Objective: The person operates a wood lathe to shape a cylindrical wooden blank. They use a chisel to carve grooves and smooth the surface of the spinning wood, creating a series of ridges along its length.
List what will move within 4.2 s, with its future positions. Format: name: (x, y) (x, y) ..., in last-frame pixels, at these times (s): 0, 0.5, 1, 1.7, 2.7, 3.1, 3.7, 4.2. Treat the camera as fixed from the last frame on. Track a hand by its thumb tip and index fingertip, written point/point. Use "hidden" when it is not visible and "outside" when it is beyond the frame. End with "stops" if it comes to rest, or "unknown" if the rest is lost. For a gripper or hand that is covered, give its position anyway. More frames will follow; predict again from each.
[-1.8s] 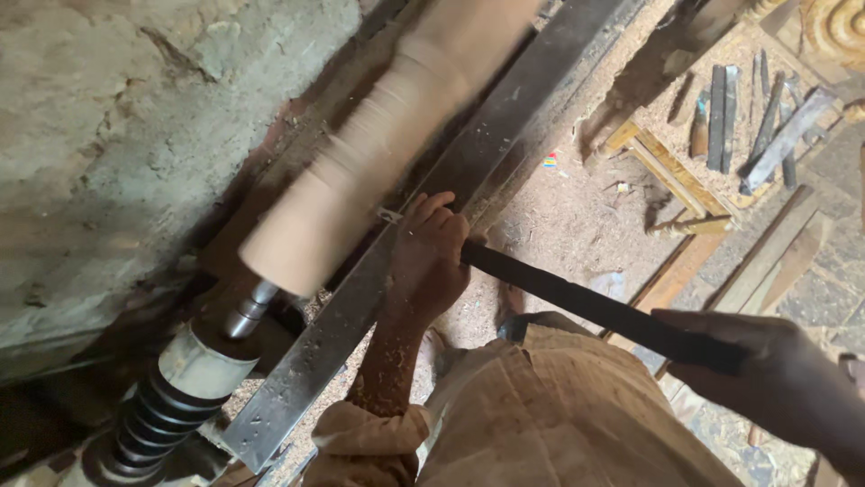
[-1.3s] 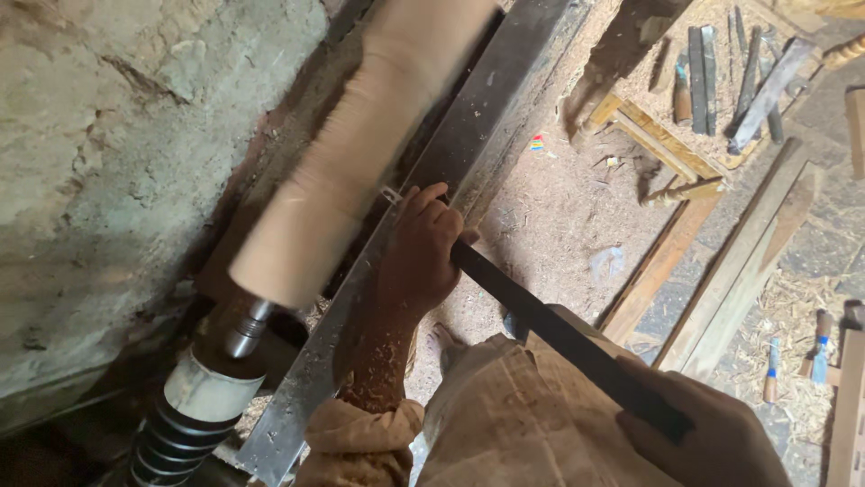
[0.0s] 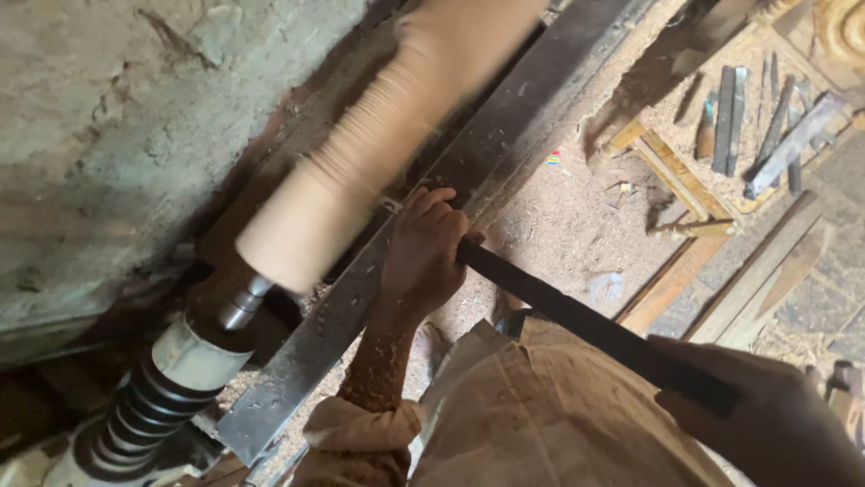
long black-handled chisel: (560, 307) (530, 355) (530, 348) (534, 336) (539, 329) (537, 327) (517, 352) (535, 324)
left hand: (481, 233)/(459, 235) (460, 272)/(443, 275) (453, 270)/(451, 269) (457, 268)/(445, 268) (456, 265)/(447, 261) (456, 263)/(445, 258) (446, 266)/(446, 259) (459, 264)/(443, 261)
right hand: (662, 403)/(664, 350) (630, 468)/(632, 407) (626, 465)/(636, 405) (641, 436)/(638, 384) (651, 428)/(642, 375) (645, 429)/(645, 379) (594, 468)/(610, 411) (654, 417)/(640, 365)

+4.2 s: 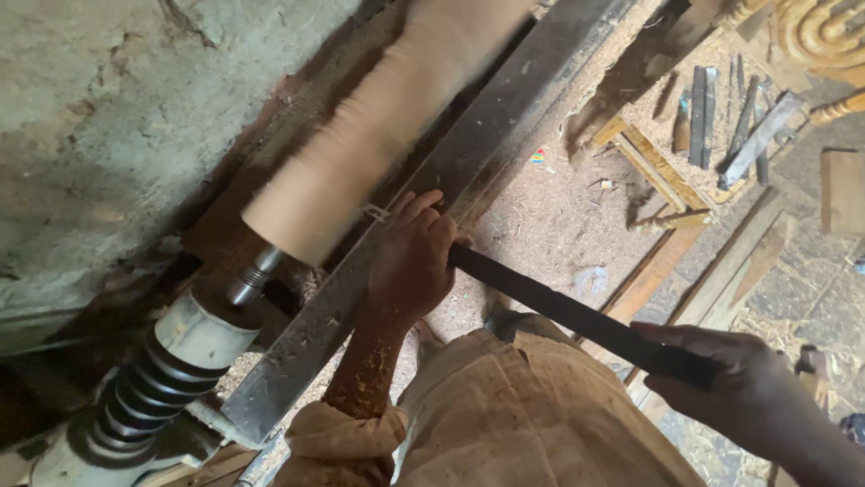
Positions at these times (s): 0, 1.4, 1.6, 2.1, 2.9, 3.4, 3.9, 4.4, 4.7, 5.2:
long black-handled chisel: (539, 298) (538, 307) (545, 297) (540, 293) (522, 317) (552, 283) (519, 341) (521, 332) (524, 326) (513, 343)
left hand: (465, 240)/(449, 237) (469, 236)/(453, 233) (464, 234)/(449, 233) (462, 232)/(449, 232) (459, 229)/(453, 223) (475, 220)/(454, 217) (441, 271)/(437, 267) (442, 269)/(436, 266) (442, 268)/(427, 267) (445, 264)/(439, 261)
right hand: (656, 384)/(639, 336) (643, 409)/(641, 361) (653, 388)/(644, 338) (647, 378)/(641, 333) (596, 428)/(607, 375) (654, 385)/(638, 329) (618, 445)/(617, 385) (629, 433)/(626, 381) (645, 414)/(633, 364) (600, 451)/(611, 390)

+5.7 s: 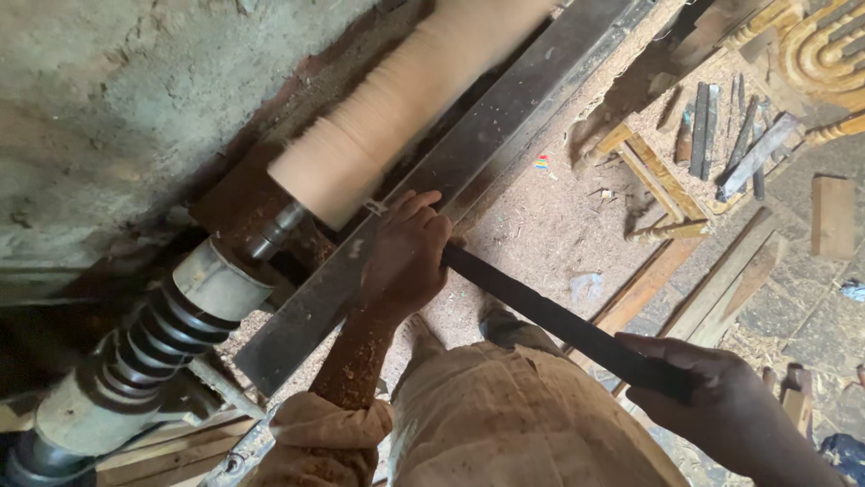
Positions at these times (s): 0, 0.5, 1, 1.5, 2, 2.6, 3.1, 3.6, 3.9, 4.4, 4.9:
long black-handled chisel: (528, 303) (519, 321) (518, 319) (540, 295) (539, 277) (530, 317) (529, 313) (528, 289) (528, 310) (530, 306) (530, 277)
left hand: (460, 238)/(445, 236) (452, 246)/(456, 241) (457, 241)/(453, 238) (462, 236)/(445, 233) (452, 236)/(436, 238) (469, 253)/(435, 254) (469, 247)/(437, 248) (464, 240)/(434, 245) (469, 247)/(440, 245) (470, 243)/(441, 245) (463, 235)/(432, 246)
right hand: (634, 399)/(625, 349) (597, 434)/(608, 379) (597, 429)/(605, 377) (657, 378)/(644, 331) (667, 338)/(647, 298) (645, 409)/(636, 353) (640, 403)/(633, 347) (644, 357)/(630, 315) (641, 403)/(639, 351) (645, 393)/(639, 344) (661, 337)/(648, 297)

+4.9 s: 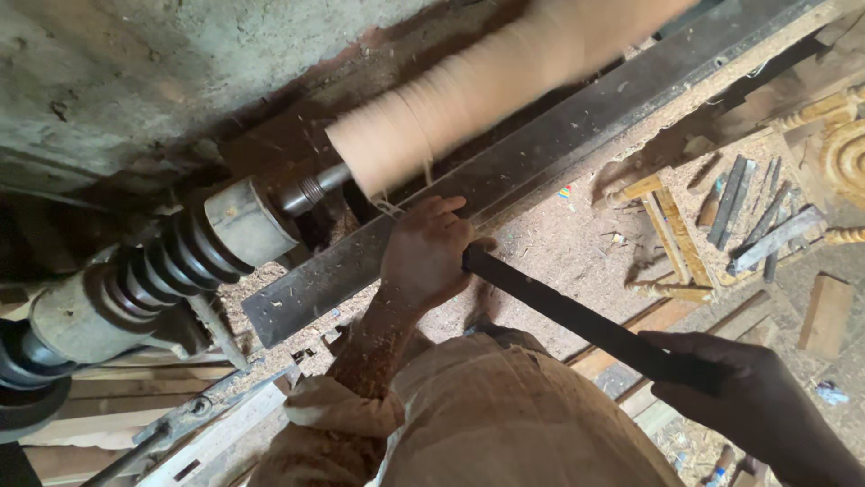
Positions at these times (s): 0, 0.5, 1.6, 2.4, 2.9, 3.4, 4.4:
long black-handled chisel: (547, 300) (538, 342) (548, 332) (550, 307) (529, 351) (548, 344) (533, 350)
left hand: (496, 243)/(462, 245) (499, 255)/(469, 249) (503, 254)/(470, 249) (498, 248)/(465, 247) (501, 263)/(474, 257) stops
right hand: (659, 392)/(654, 349) (621, 456)/(635, 401) (642, 449)/(642, 393) (648, 403)/(648, 357) (601, 483)/(614, 422) (632, 473)/(643, 413) outside/(615, 431)

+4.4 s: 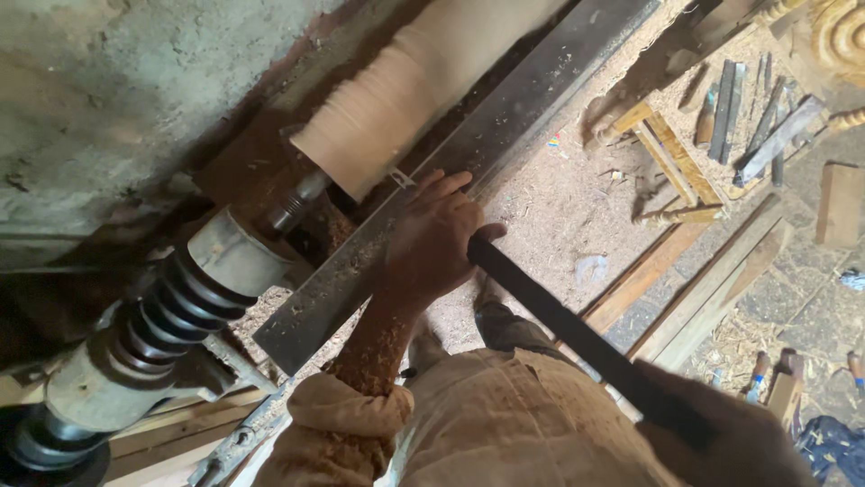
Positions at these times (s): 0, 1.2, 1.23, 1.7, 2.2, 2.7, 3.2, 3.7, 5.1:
long black-handled chisel: (551, 311) (568, 257) (570, 260) (551, 311) (563, 289) (547, 309) (564, 280) (543, 316) (567, 293)
left hand: (507, 229)/(474, 226) (501, 210)/(475, 208) (500, 210)/(473, 208) (508, 228)/(480, 225) (507, 217)/(481, 216) (510, 221)/(484, 214) (507, 211)/(478, 210) (504, 224)/(481, 217) (501, 214)/(477, 213)
right hand: (646, 430)/(650, 371) (688, 334)/(670, 287) (686, 333)/(670, 288) (630, 420)/(637, 358) (662, 394)/(662, 343) (632, 432)/(643, 373) (669, 381)/(662, 327) (610, 437)/(624, 379) (665, 395)/(664, 344)

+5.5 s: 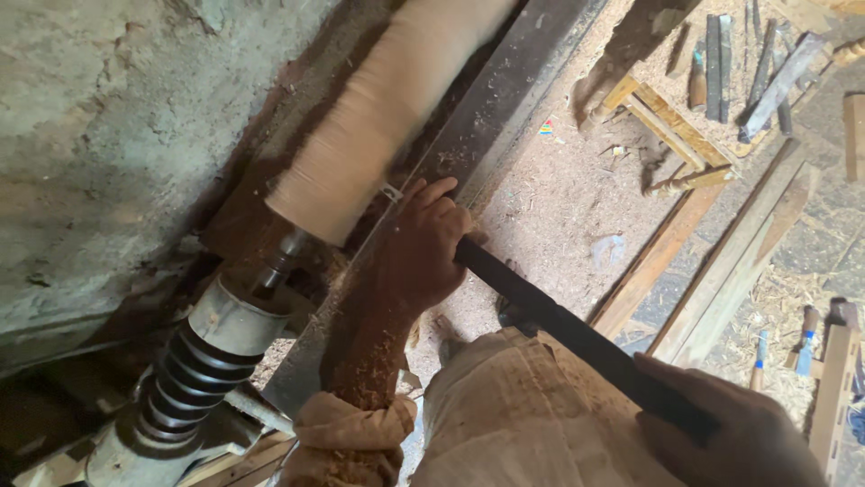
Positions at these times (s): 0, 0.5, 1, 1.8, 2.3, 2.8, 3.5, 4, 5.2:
long black-handled chisel: (547, 314) (556, 290) (563, 242) (554, 289) (556, 275) (552, 257) (537, 305) (549, 299) (551, 271)
left hand: (463, 241)/(463, 234) (481, 227)/(462, 227) (465, 227)/(453, 221) (474, 228)/(458, 226) (476, 221)/(457, 223) (459, 232)/(452, 224) (470, 236)/(445, 239) (471, 237)/(448, 238) (465, 237)/(441, 239)
right hand: (645, 423)/(647, 363) (674, 386)/(666, 331) (703, 290)/(674, 248) (665, 377)/(659, 327) (668, 347)/(658, 299) (673, 320)/(649, 275) (642, 397)/(640, 350) (663, 377)/(656, 328) (684, 322)/(666, 277)

